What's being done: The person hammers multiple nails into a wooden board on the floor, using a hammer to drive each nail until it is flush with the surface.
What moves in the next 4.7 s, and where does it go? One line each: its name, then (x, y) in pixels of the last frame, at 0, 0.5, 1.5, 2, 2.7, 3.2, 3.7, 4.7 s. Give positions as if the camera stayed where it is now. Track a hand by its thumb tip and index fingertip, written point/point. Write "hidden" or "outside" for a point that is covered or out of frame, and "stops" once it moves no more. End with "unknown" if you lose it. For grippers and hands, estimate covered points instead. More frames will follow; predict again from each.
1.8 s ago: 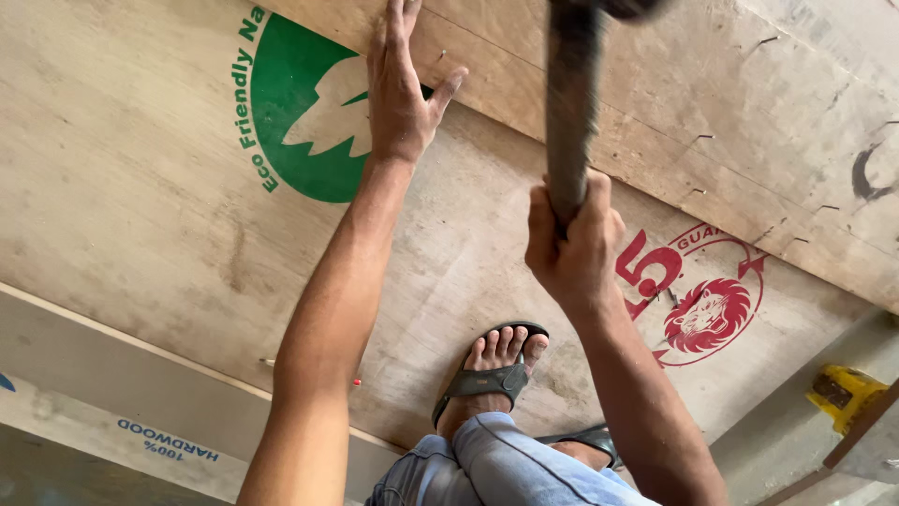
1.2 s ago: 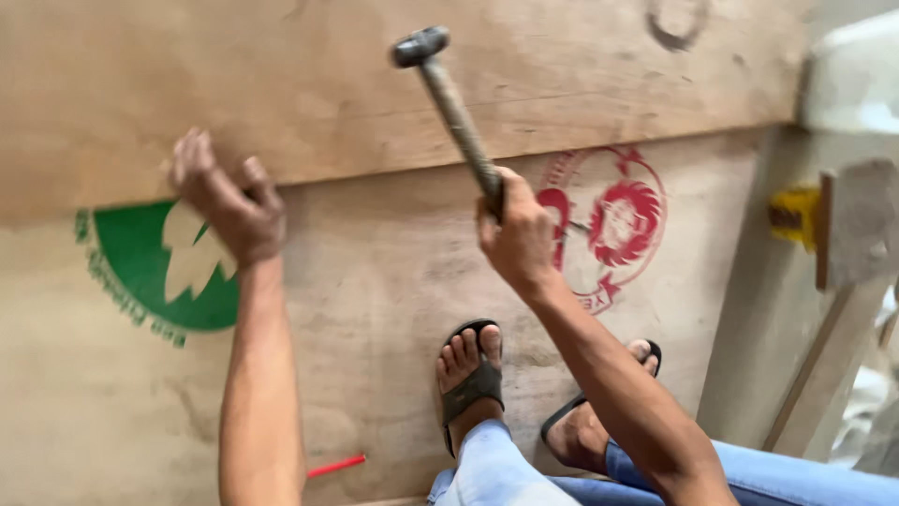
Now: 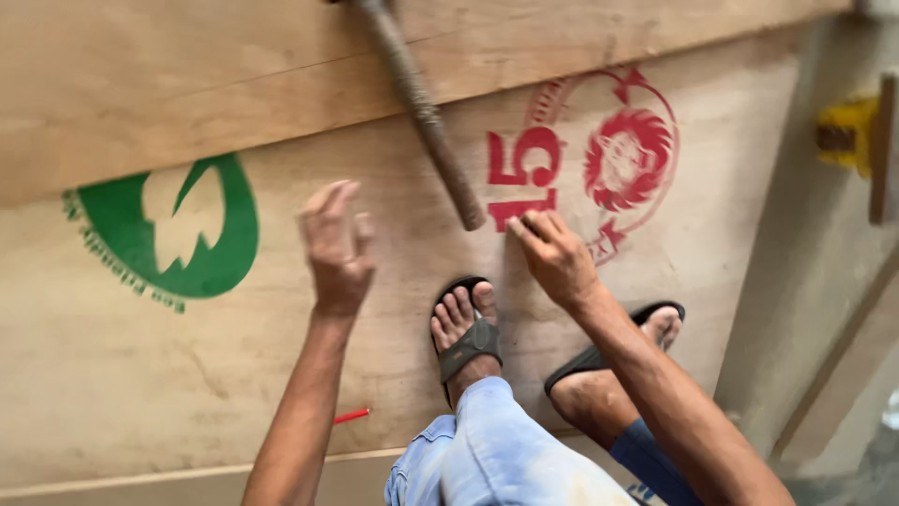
ball-peen hammer with wooden handle: (414, 96) (414, 96) (414, 96) (414, 96) (414, 96) (414, 96) (239, 98) (106, 248)
white cut plastic container: outside outside outside outside (888, 6) (807, 182) (842, 222) (842, 222)
small grey-brown plywood offcut: (885, 148) (885, 148) (885, 148) (862, 186) (844, 306) stops
small yellow box: (846, 136) (846, 136) (846, 136) (774, 151) (793, 269) stops
small bunch of a few nails: (517, 222) (291, 246) (298, 298) stops
left hand: (360, 220)/(349, 191) (231, 260)/(209, 240) (238, 249)/(206, 231) (362, 168)/(340, 130) (169, 188)/(127, 192) (288, 125)/(248, 129) (342, 181)/(329, 187) (110, 183)/(86, 190)
right hand: (526, 242)/(512, 218) (304, 265)/(275, 252) (488, 221)/(490, 207) (756, 159)/(828, 119) (796, 66)/(828, 77) (730, 97)/(764, 101) outside outside/(361, 7)

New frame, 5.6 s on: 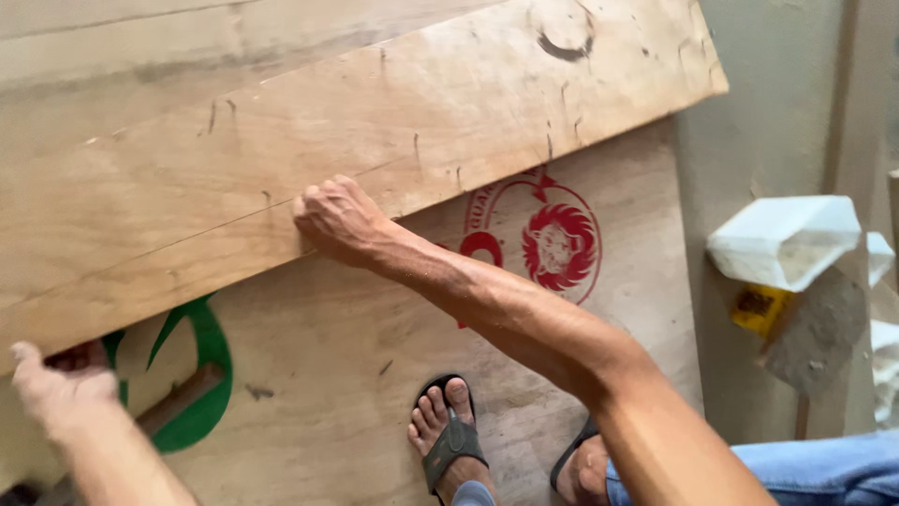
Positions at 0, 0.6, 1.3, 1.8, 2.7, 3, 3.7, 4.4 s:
ball-peen hammer with wooden handle: (133, 429) (133, 429) (133, 429) (133, 429) (133, 429) (133, 429) (133, 429) (173, 432)
long plywood board: (316, 162) (357, 106) (372, 125) (360, 124) stops
larger handful of nails: hidden hidden hidden hidden hidden (758, 143) (529, 207) (493, 199)
left hand: (8, 340)/(29, 311) (279, 218)/(286, 204) (425, 195)/(445, 195) (452, 204)/(461, 195) (480, 238)/(489, 222) (477, 224)/(486, 211) (438, 267)/(443, 253) (205, 413)/(186, 382)
right hand: (309, 207)/(320, 213) (573, 84)/(589, 107) (673, 73)/(678, 92) unknown

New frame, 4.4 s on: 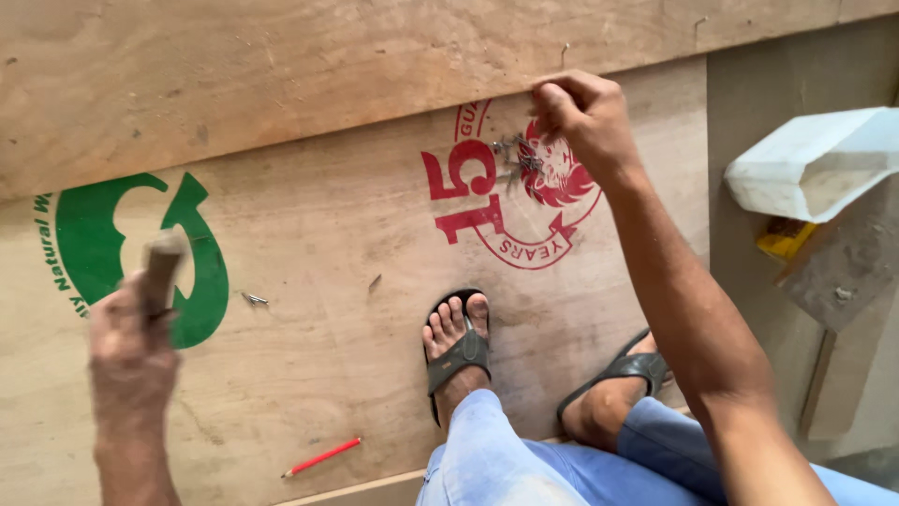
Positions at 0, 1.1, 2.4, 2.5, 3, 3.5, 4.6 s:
ball-peen hammer with wooden handle: (143, 323) (623, 186) (611, 64) (602, 67) (599, 56) (608, 55) (609, 44)
single steel nail: hidden hidden outside outside hidden hidden (427, 28)
left hand: (177, 312)/(159, 278) (533, 173)/(546, 142) outside outside outside outside (421, 37)/(420, 29)
right hand: (541, 91)/(527, 95) (604, 140)/(619, 128) (593, 85)/(597, 70) (590, 89)/(590, 76) (593, 75)/(583, 71) (605, 75)/(592, 75) (610, 62)/(595, 61)

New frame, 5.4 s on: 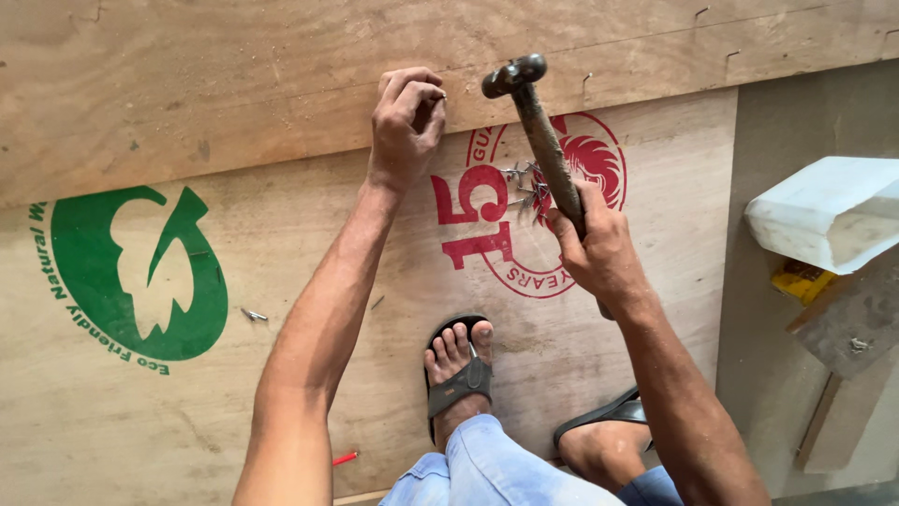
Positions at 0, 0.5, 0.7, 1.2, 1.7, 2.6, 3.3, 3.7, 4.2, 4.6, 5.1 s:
ball-peen hammer with wooden handle: (553, 169) (510, 153) (533, 144) (560, 126) (533, 126) (641, 139) (637, 137) (637, 139) (632, 141) (641, 127) (643, 107)
single steel nail: (444, 96) (444, 101) (437, 96) (443, 110) (449, 124) stops
left hand: (441, 101)/(439, 96) (441, 105)/(437, 97) (441, 103)/(437, 97) (431, 109)/(436, 87) (404, 115)/(420, 59) (489, 182)/(502, 168) (496, 202)/(501, 192) (510, 190)/(505, 179) (532, 186)/(532, 171) (534, 147)/(541, 132) outside
right hand: (551, 210)/(561, 192) (520, 202)/(530, 185) (532, 209)/(549, 186) (546, 204)/(564, 186) (531, 187)/(541, 182) (617, 153)/(622, 163) (614, 151)/(620, 162) (613, 150)/(618, 162) (611, 150)/(616, 162) (619, 147)/(623, 157) (618, 135)/(620, 143)

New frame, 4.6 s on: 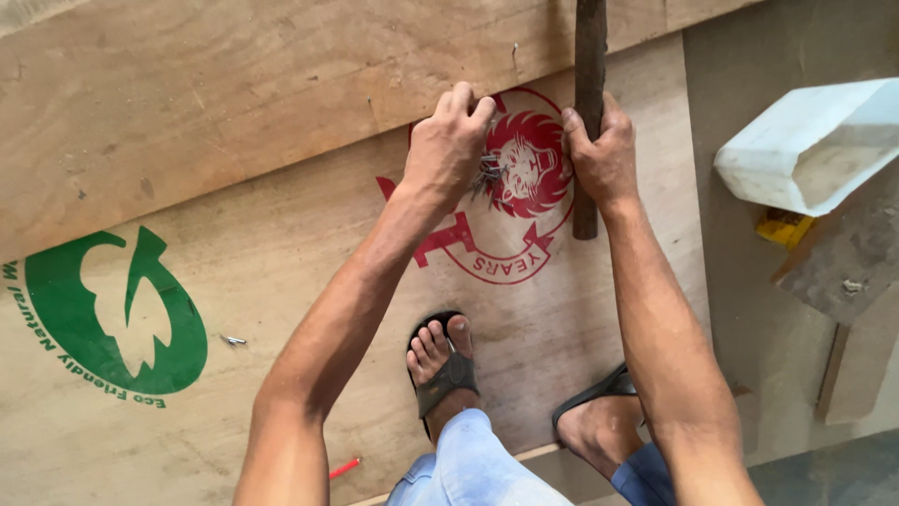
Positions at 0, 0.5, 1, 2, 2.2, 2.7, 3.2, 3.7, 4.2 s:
ball-peen hammer with wooden handle: (589, 87) (588, 66) (589, 49) outside outside outside (586, 56) (582, 72) (586, 75)
single steel nail: (478, 96) hidden hidden outside outside outside hidden hidden hidden
left hand: (477, 122)/(481, 105) outside outside outside outside outside (480, 117)/(482, 116) (489, 157)/(482, 154) (468, 146)/(465, 149)
right hand: (568, 112)/(574, 122) (564, 99)/(568, 107) (562, 86)/(566, 98) (478, 7)/(495, 0) outside outside (559, 82)/(567, 95) stops

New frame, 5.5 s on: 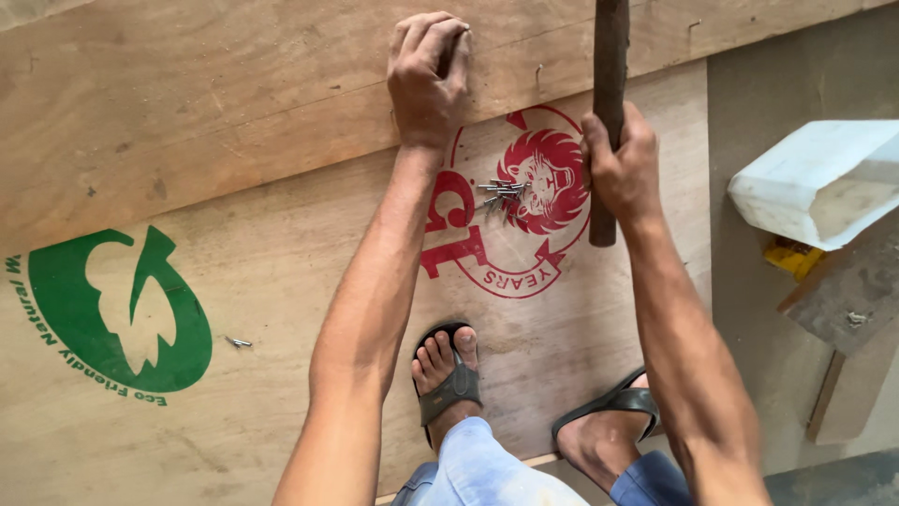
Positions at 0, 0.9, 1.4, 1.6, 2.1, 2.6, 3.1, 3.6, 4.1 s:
ball-peen hammer with wooden handle: (608, 84) (570, 99) (709, 116) (526, 95) (634, 98) (661, 85) (647, 85) (615, 100) (618, 106)
single steel nail: (468, 31) (465, 34) (485, 48) stops
left hand: (463, 33)/(459, 26) (467, 39)/(459, 33) (449, 41)/(451, 20) (430, 41)/(436, 17) (488, 246)/(533, 235) (679, 414)/(700, 389) (591, 214)/(593, 205) (491, 164)/(493, 151) (483, 177)/(482, 163)
right hand: (584, 116)/(588, 130) (548, 171)/(568, 159) (584, 176)/(597, 164) (532, 149)/(541, 149) (610, 125)/(611, 149) (627, 114)/(623, 140) (619, 107)/(619, 130) (592, 116)/(595, 138) (593, 115)/(599, 139)

